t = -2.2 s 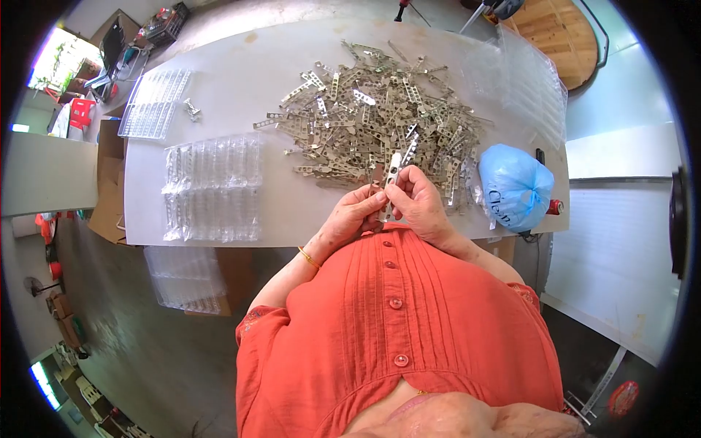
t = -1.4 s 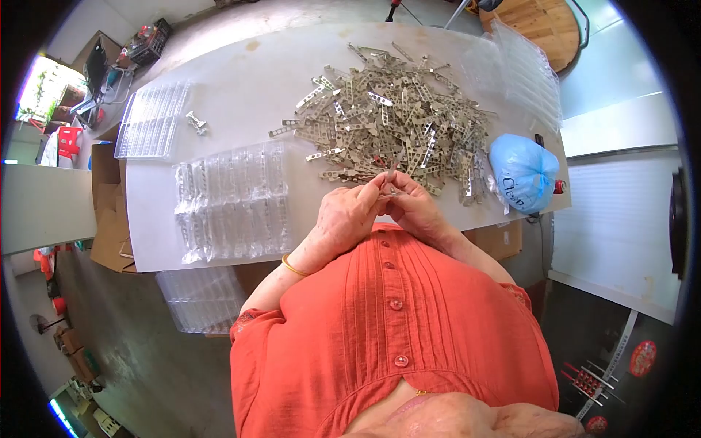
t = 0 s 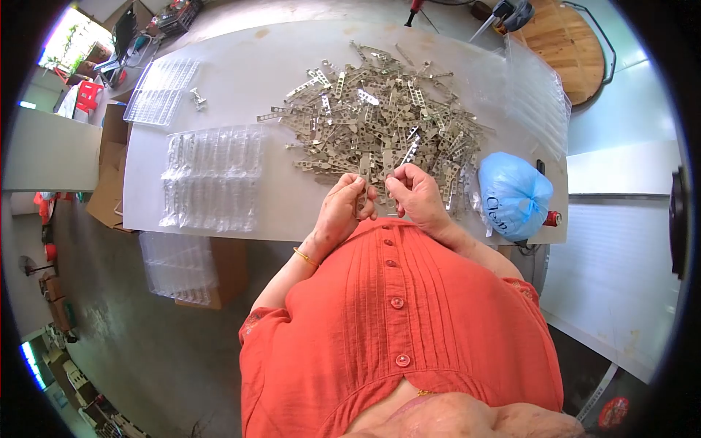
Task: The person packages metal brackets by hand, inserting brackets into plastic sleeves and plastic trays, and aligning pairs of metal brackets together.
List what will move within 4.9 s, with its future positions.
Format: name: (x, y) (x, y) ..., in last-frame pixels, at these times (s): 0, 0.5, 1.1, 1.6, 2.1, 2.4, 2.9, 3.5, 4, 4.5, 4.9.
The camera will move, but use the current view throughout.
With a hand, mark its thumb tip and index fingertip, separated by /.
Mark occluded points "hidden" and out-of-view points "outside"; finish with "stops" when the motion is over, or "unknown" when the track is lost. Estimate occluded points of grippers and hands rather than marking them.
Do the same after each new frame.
perforated metal bracket: (363, 182) (345, 179) (335, 180) (327, 181) (365, 192) (379, 198) (350, 189) (317, 184) (331, 186) (369, 189) (373, 189)
perforated metal bracket: (389, 178) (368, 174) (358, 176) (349, 178) (389, 188) (393, 192) (368, 185) (336, 184) (373, 183) (420, 183) (396, 184)
left hand: (358, 179)/(364, 182) (337, 175)/(339, 177) unknown
right hand: (389, 180)/(390, 184) (367, 173)/(368, 178) unknown

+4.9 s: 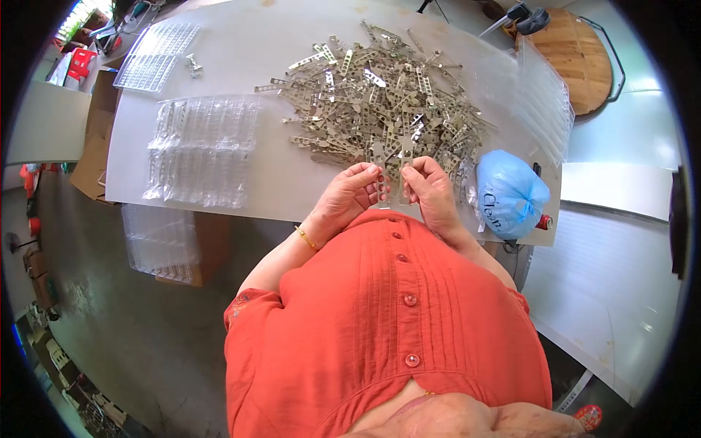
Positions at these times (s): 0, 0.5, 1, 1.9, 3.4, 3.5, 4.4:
perforated metal bracket: (381, 174) (335, 168) (315, 163) (370, 173) (315, 165) (319, 165) (372, 176)
perforated metal bracket: (405, 171) (350, 166) (324, 162) (379, 172) (323, 164) (327, 165) (378, 174)
left hand: (372, 168)/(377, 170) (328, 160)/(334, 162) (308, 154)/(314, 157) (363, 166)/(368, 168) (308, 156)/(314, 160) (313, 157)/(318, 160) (364, 166)/(374, 165)
right hand: (406, 170)/(406, 171) (351, 167)/(352, 170) (325, 163)/(325, 167) (381, 172)/(380, 176) (324, 165)/(326, 170) (328, 165)/(331, 172) (377, 171)/(375, 175)

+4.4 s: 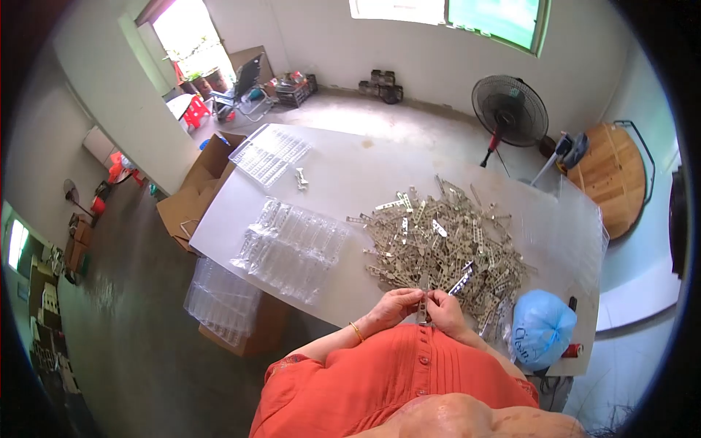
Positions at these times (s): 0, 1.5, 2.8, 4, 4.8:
perforated metal bracket: (422, 300) (387, 286) (416, 303) (386, 288) (418, 304)
perforated metal bracket: (426, 300) (396, 287) (423, 303) (392, 289) (424, 305)
left hand: (417, 292)/(424, 293) (385, 277)/(388, 281) (413, 294)/(416, 296) (385, 281)/(388, 283) (415, 295)/(418, 297)
right hand: (426, 298)/(424, 300) (396, 290)/(397, 294) (423, 304)/(424, 308) (390, 290)/(392, 295) (424, 305)/(426, 309)

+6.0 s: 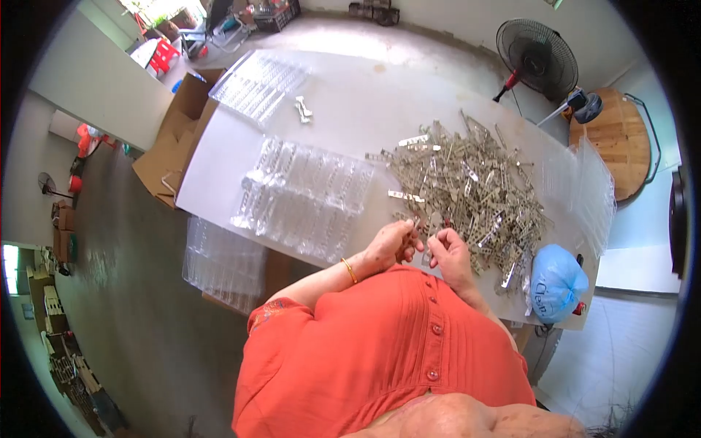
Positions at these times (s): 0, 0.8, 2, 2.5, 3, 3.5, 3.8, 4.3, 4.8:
perforated metal bracket: (414, 235) (458, 258) (448, 264) (443, 271) hidden hidden hidden hidden hidden
perforated metal bracket: (432, 240) (465, 259) (450, 263) (444, 271) hidden hidden hidden hidden hidden
left hand: (412, 223)/(416, 235) (462, 249)/(460, 254) (454, 259)/(452, 267) (452, 261)/(450, 267) (472, 272)/(468, 277) (491, 279)/(488, 284) (491, 278)/(487, 285) (474, 264)/(470, 272) (451, 252)/(447, 258)
right hand: (432, 239)/(434, 244) (461, 264)/(463, 266) (457, 252)/(451, 250) (459, 250)/(456, 249) (564, 272)/(564, 267) (564, 282)/(568, 274) (562, 273)/(563, 267) (559, 282)/(560, 279) (552, 300)/(554, 301)

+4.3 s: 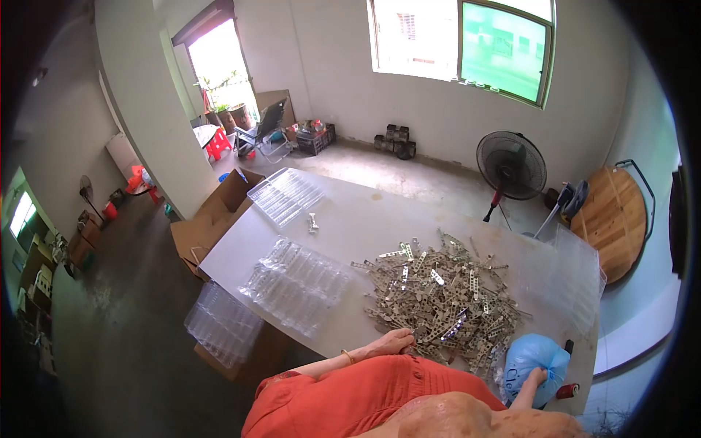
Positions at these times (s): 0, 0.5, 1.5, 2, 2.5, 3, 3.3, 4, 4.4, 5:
perforated metal bracket: hidden hidden (427, 344) (419, 342) (403, 334) (395, 325) (395, 323) (394, 334) (383, 336) (365, 310)
perforated metal bracket: hidden hidden (428, 345) (420, 342) (404, 335) (395, 326) (396, 323) (395, 334) (384, 336) (366, 310)
clear plastic sleeve: hidden hidden (450, 320) (425, 327) (424, 318) (420, 323) (426, 322) (434, 320) (422, 320) (402, 308)
left hand: (414, 337)/(412, 345) (394, 327)/(392, 332) (428, 336)/(431, 341) (423, 338)/(424, 343) (404, 335)/(404, 334) (398, 323)/(399, 328) (401, 319)/(401, 326) (397, 327)/(403, 333) (390, 323)/(395, 330) (370, 304)/(373, 311)
right hand: (539, 368)/(542, 365) (529, 385)/(533, 387) (450, 355)/(451, 349) (448, 339)/(449, 335) (437, 306)/(436, 309) (440, 310)/(442, 313) (452, 314)/(453, 315) (464, 306)/(464, 308) (449, 310)/(449, 309) (433, 301)/(432, 303)

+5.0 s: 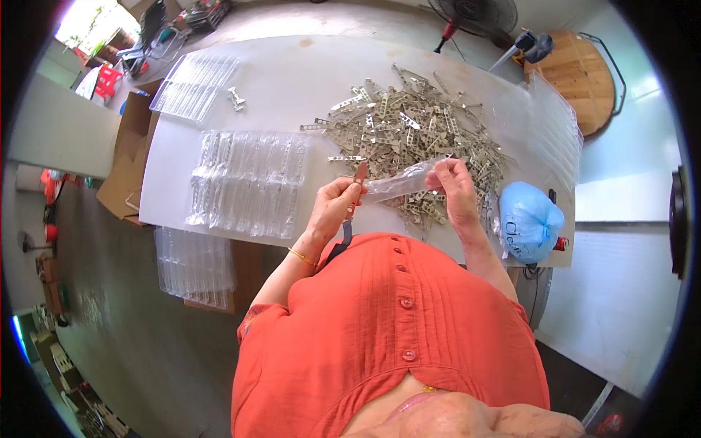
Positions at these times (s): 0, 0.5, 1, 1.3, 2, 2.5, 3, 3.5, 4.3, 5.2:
perforated metal bracket: (354, 194) (355, 184) (373, 206) (381, 211) (371, 213) (351, 200) (357, 201) (375, 209) (385, 224) (350, 200)
perforated metal bracket: (355, 194) (356, 184) (374, 207) (382, 211) (373, 214) (352, 201) (359, 201) (376, 209) (386, 224) (352, 200)
clear plastic sleeve: (403, 181) (402, 185) (416, 203) (428, 195) (419, 198) (396, 191) (405, 190) (418, 195) (433, 201) (405, 181)
left hand: (358, 184)/(363, 191) (358, 178)/(363, 185) (376, 197)/(380, 204) (385, 203)/(389, 208) (376, 206)/(383, 209) (354, 194)/(363, 198) (356, 190)/(366, 195) (369, 197)/(383, 199) (392, 209)/(397, 212) (355, 193)/(366, 196)
right hand: (441, 166)/(439, 167) (444, 172)/(442, 175) (445, 183)/(444, 184) (464, 180)/(463, 181) (452, 182)/(451, 181) (434, 180)/(434, 180) (438, 184)/(437, 186) (455, 187)/(453, 188) (464, 183)/(462, 183) (403, 189)/(400, 192)

